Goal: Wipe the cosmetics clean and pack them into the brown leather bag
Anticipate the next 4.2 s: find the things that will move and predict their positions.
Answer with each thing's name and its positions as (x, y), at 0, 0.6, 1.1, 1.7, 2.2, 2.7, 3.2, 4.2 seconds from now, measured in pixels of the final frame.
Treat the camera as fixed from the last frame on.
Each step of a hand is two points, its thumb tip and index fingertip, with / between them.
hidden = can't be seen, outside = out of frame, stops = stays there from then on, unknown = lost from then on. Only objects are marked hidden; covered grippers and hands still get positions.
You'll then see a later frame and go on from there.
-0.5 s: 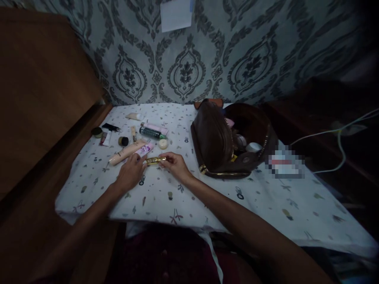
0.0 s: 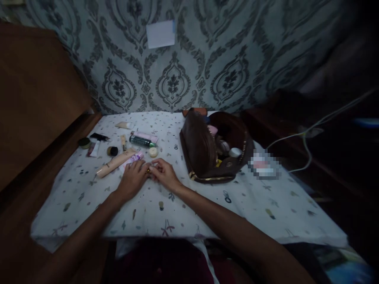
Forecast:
gold cosmetic tube: (152, 165) (147, 170) (148, 168) (152, 171) (173, 171) (276, 136) (255, 131) (250, 146)
white wipe: hidden hidden hidden (148, 183) (164, 180) (188, 174) (214, 168) hidden
left hand: (148, 171)/(150, 165) (144, 172)/(142, 173) (142, 168)/(140, 169) (148, 172)/(149, 165) (168, 165)/(159, 179) (218, 155)/(219, 145) (210, 154)/(216, 146) (200, 173)/(224, 167)
right hand: (148, 167)/(151, 164) (148, 166)/(149, 169) (147, 171)/(150, 168) (146, 175)/(148, 170) (170, 174)/(170, 174) (294, 130)/(284, 130) (260, 126)/(249, 123) (255, 146)/(246, 143)

